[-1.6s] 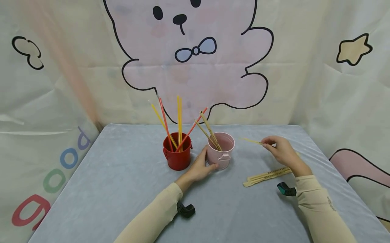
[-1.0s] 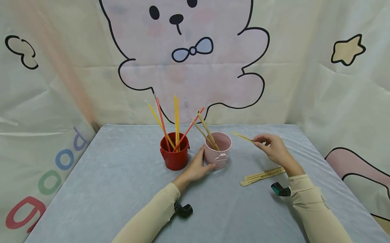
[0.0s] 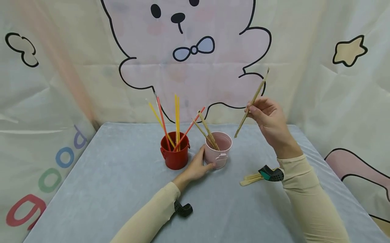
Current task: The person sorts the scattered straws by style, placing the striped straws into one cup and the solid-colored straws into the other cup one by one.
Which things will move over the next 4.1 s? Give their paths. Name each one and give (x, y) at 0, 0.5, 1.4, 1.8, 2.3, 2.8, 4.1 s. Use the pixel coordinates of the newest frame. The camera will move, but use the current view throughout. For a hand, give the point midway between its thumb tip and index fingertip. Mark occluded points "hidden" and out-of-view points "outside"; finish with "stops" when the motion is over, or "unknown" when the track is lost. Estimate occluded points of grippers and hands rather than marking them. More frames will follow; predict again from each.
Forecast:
tan paper-wrapped straw: (252, 103) (228, 113) (210, 132) stops
tan paper-wrapped straw: (257, 175) (257, 175) (257, 175) (257, 175) (257, 175) (268, 174) (269, 153)
right hand: (253, 107) (231, 115) (231, 128) (250, 141) (267, 162) (267, 172) (270, 153)

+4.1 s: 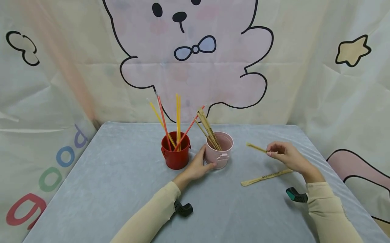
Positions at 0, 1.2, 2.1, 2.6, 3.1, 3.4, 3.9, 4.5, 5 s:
tan paper-wrapped straw: (272, 153) (265, 148) (250, 130) (246, 118) (237, 104) (227, 113) (220, 125) (215, 129) (215, 129)
right hand: (271, 154) (265, 146) (253, 131) (249, 118) (240, 105) (230, 112) (223, 127) (239, 134) (253, 154)

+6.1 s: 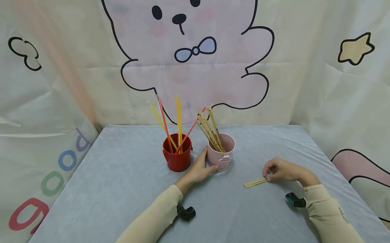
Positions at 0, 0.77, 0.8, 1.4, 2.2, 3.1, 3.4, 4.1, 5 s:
tan paper-wrapped straw: (270, 179) (271, 165) (271, 165) (272, 158) (269, 155) (265, 145) (261, 141) (255, 128) (243, 105)
right hand: (270, 180) (270, 165) (270, 165) (270, 157) (266, 151) (266, 140) (262, 137) (256, 126) (244, 103)

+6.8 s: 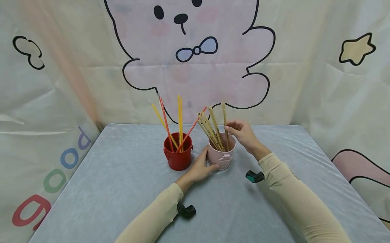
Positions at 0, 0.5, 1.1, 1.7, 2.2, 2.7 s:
tan paper-wrapped straw: (225, 128) (223, 129) (218, 129) stops
left hand: (219, 154) (219, 154) (219, 154) (219, 153) (212, 148) (215, 151)
right hand: (227, 127) (226, 129) (230, 127) (235, 127) stops

